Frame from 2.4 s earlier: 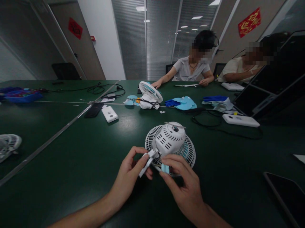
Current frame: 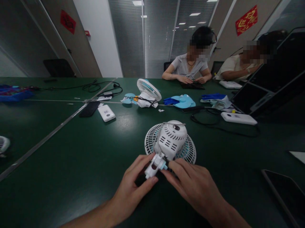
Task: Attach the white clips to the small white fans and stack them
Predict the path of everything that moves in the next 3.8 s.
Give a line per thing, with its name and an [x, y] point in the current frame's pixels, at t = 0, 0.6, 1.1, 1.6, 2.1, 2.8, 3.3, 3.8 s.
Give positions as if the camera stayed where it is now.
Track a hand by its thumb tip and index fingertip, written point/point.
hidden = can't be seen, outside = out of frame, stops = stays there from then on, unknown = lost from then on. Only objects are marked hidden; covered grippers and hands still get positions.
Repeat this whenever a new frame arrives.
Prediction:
white forked fan clip: [153, 167] [153, 167] [154, 166] [154, 167] [154, 167] [153, 167] [153, 167] [152, 154]
light blue screw knob: [164, 166] [164, 166] [164, 166] [164, 167] [165, 165] [163, 166] [165, 167] [157, 163]
left hand: [156, 179]/[158, 156] [156, 179]/[157, 157] [156, 179]/[157, 157] [156, 179]/[158, 157] [155, 178]/[157, 156] [156, 179]/[158, 157] [156, 180]/[158, 158] [149, 172]/[161, 157]
right hand: [169, 171]/[166, 168] [167, 169]/[168, 168] [166, 171]/[167, 171] [167, 170]/[168, 171] [166, 168]/[170, 170] [167, 169]/[168, 165] [166, 171]/[168, 166] [170, 165]/[171, 174]

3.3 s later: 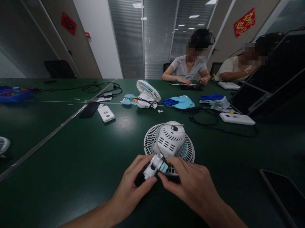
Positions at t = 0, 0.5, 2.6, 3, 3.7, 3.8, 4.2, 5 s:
small white fan with uncapped motor housing: [169, 143] [170, 144] hidden [70, 149] [168, 141] [167, 139] stops
white forked fan clip: [152, 167] [151, 154] hidden [54, 170] [153, 166] [152, 172] stops
light blue screw knob: [163, 167] [156, 163] hidden hidden hidden hidden [144, 169] [143, 170]
left hand: [155, 179]/[157, 157] [148, 172]/[160, 156] unknown
right hand: [164, 170]/[167, 165] [169, 164]/[170, 174] [171, 158]/[172, 177] [169, 159]/[170, 177] [172, 158]/[171, 168] [171, 159]/[171, 169] [169, 164]/[168, 174] [167, 165]/[165, 171]

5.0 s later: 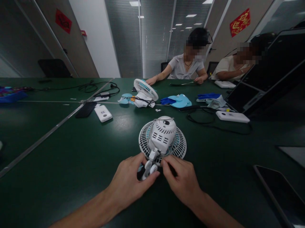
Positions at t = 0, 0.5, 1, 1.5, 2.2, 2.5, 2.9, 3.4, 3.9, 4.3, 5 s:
white forked fan clip: [149, 170] [150, 167] [147, 160] [158, 181] [145, 164] [142, 161] [145, 151] [152, 157] stops
light blue screw knob: [140, 168] [139, 162] [137, 155] [156, 152] [185, 149] [179, 144] [174, 148] [170, 154] [170, 155] [168, 155] [160, 155]
left hand: [155, 172]/[148, 171] [157, 165]/[147, 160] [155, 163]/[146, 156] [155, 189]/[161, 176] [150, 170]/[153, 155] [150, 161]/[147, 156] [152, 153]/[147, 147] [155, 166]/[152, 150] [156, 166]/[152, 150] stops
right hand: [164, 163]/[162, 169] [161, 167]/[160, 168] [161, 168]/[159, 166] [155, 182]/[150, 174] [186, 154]/[186, 152] [181, 147]/[180, 145] [178, 151]/[177, 152] [176, 157]/[173, 157] [175, 157]/[174, 156] [173, 157]/[172, 156] [162, 151]/[159, 167]

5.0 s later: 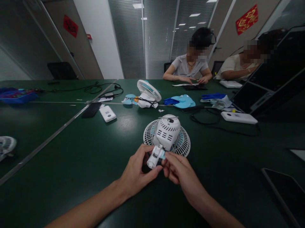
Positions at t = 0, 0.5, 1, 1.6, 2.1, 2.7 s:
right hand: [165, 151]/[162, 166] [166, 152]/[163, 172] [166, 152]/[164, 167] [166, 156]/[164, 163] [165, 158]/[164, 160] [164, 157]/[164, 166]

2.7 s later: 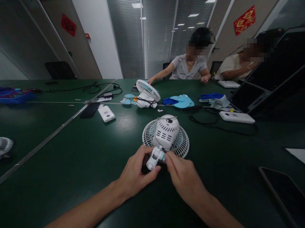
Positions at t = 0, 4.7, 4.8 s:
light blue screw knob: [162, 156] [33, 134] [33, 134]
small white fan with light blue cap: [4, 146] hidden [104, 157]
right hand: [163, 157]/[163, 166] [166, 160]/[164, 168] [157, 175]/[155, 175]

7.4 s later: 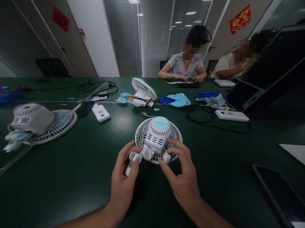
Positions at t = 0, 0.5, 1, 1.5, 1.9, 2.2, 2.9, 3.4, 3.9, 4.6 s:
white forked fan clip: [133, 161] [139, 162] [142, 156] [152, 162] stops
white screw knob: [166, 156] [165, 159] [162, 162] [163, 158] [159, 158] [160, 157] [154, 157] [156, 156] stops
left hand: [137, 158]/[134, 145] [142, 163]/[130, 144] [143, 153]/[128, 139] [149, 161]/[146, 151] [148, 160]/[147, 153] [147, 159]/[147, 152] [148, 162]/[148, 154] stops
right hand: [163, 159]/[166, 155] [162, 161]/[165, 157] [160, 163]/[163, 159] [163, 159]/[163, 157] [161, 164]/[158, 155] [164, 162]/[159, 158] [158, 161]/[154, 158] [155, 161]/[157, 162] [159, 163]/[154, 155] [160, 158]/[159, 163]

